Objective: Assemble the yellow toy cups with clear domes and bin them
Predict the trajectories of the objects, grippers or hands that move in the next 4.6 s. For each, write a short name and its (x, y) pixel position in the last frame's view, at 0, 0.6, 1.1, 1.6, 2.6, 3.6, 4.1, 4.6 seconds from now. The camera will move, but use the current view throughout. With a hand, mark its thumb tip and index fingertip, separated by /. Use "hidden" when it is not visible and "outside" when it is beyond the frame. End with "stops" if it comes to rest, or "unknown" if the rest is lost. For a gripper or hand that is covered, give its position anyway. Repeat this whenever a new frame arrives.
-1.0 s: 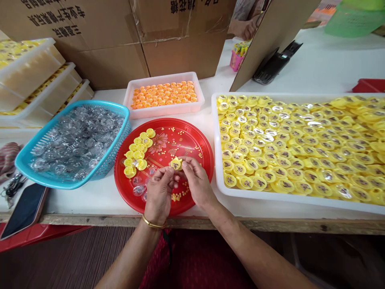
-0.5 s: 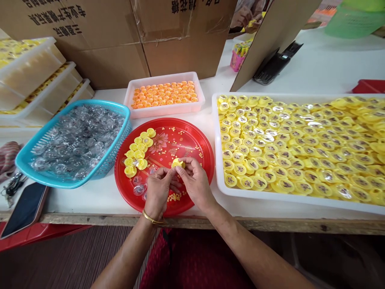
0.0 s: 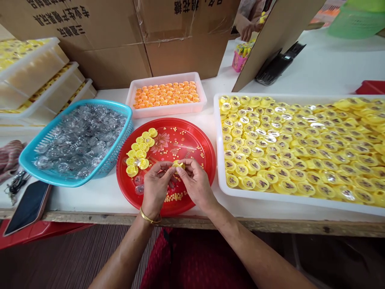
left hand: (177, 166)/(173, 166) (177, 165)/(172, 167) (176, 167)/(173, 166) (188, 172)/(188, 167) (173, 172)/(175, 167) (145, 139)/(146, 142) (144, 169)/(144, 174) (180, 192)/(177, 182)
right hand: (178, 166)/(180, 164) (176, 168)/(178, 165) (178, 169)/(179, 168) (189, 162)/(189, 166) (248, 100)/(249, 105) (160, 148)/(159, 142) (147, 142)/(152, 136) (152, 142)/(157, 137)

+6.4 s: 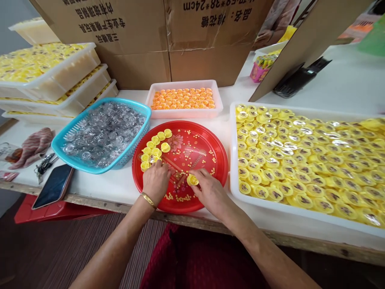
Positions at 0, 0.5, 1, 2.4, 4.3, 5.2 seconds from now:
yellow toy cup: (192, 180) (188, 182) (187, 179) (193, 170) hidden hidden
yellow toy cup: (165, 147) (165, 147) (165, 147) (165, 147) (165, 147) (199, 184)
clear plastic dome: hidden (177, 173) (179, 179) (193, 168) hidden hidden
left hand: (170, 170)/(166, 173) (177, 171)/(178, 167) (181, 179)/(178, 176) (193, 174)/(187, 174) (168, 162)/(170, 161) (203, 181)/(200, 183)
right hand: (194, 185)/(188, 172) (190, 187)/(186, 177) (188, 183)/(187, 175) (194, 172)/(196, 168) (308, 90)/(296, 93) (200, 187)/(195, 178)

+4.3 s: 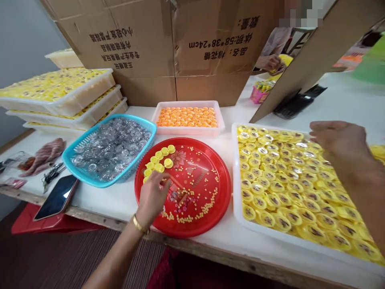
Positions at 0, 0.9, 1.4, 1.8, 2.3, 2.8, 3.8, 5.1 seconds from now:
yellow toy cup: (168, 163) (200, 204) (203, 201) (200, 196) (194, 196) (194, 201) (193, 201) hidden
clear plastic dome: hidden hidden hidden hidden (184, 195) (194, 199) (195, 200) hidden
left hand: (170, 179)/(173, 178) (206, 202)/(202, 204) (189, 204)/(195, 203) (175, 201)/(175, 193) (187, 200)/(183, 189) (194, 205)/(202, 194) (194, 202)/(195, 201) (162, 186)/(165, 185)
right hand: (306, 119)/(295, 119) (202, 208)/(197, 197) (202, 205)/(204, 196) (199, 201)/(203, 192) (197, 196)/(197, 185) (201, 191)/(190, 197) (196, 208)/(192, 197) unknown

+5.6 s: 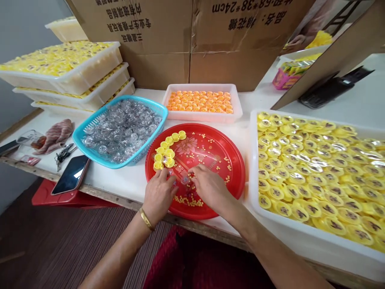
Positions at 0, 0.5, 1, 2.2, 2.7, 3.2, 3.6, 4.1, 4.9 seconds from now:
yellow toy cup: (170, 162) (170, 162) (174, 163) (204, 178) (203, 178) (212, 174) (226, 169) (211, 176) (208, 175)
left hand: (176, 185)/(176, 182) (178, 189)/(179, 192) (165, 176)/(166, 173) (191, 178)/(188, 181) (191, 175)/(191, 174) (181, 174)/(183, 170) (220, 199)/(224, 193) (201, 180)/(206, 182) (175, 181)/(175, 183)
right hand: (196, 177)/(189, 173) (173, 166)/(172, 157) (173, 167)/(174, 155) (205, 180)/(201, 171) (202, 181)/(200, 171) (210, 178)/(210, 168) (222, 173)/(224, 162) (209, 179)/(208, 170) (206, 180)/(206, 168)

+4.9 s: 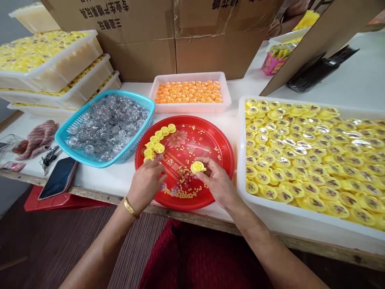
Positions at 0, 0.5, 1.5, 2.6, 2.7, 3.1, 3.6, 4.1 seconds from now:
yellow toy cup: (197, 167) (195, 170) (195, 173) (210, 178) (209, 177) (204, 172) (203, 170) (204, 167)
clear plastic dome: hidden hidden hidden hidden hidden (194, 165) (202, 169) (204, 166)
left hand: (166, 175)/(166, 177) (181, 172)/(183, 168) (196, 171)/(188, 144) (205, 161)/(205, 160) (200, 162)/(200, 164) (191, 164)/(188, 166) (200, 169)/(196, 171) (205, 169)/(195, 171)
right hand: (195, 171)/(196, 160) (193, 175)/(192, 165) (193, 176)/(190, 168) (208, 179)/(206, 173) (205, 181)/(205, 172) (201, 176)/(201, 167) (202, 176)/(200, 163) (204, 170)/(202, 164)

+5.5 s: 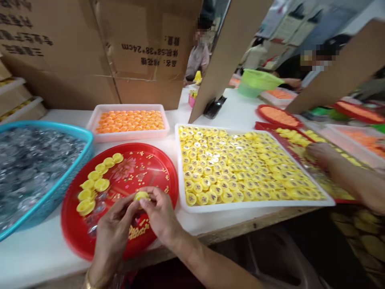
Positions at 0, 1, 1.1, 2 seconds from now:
yellow toy cup: (102, 185) (102, 185) (102, 185) (124, 187)
left hand: (142, 200)/(140, 195) (131, 201)/(133, 196) (121, 199)/(125, 196) (125, 187)/(125, 185)

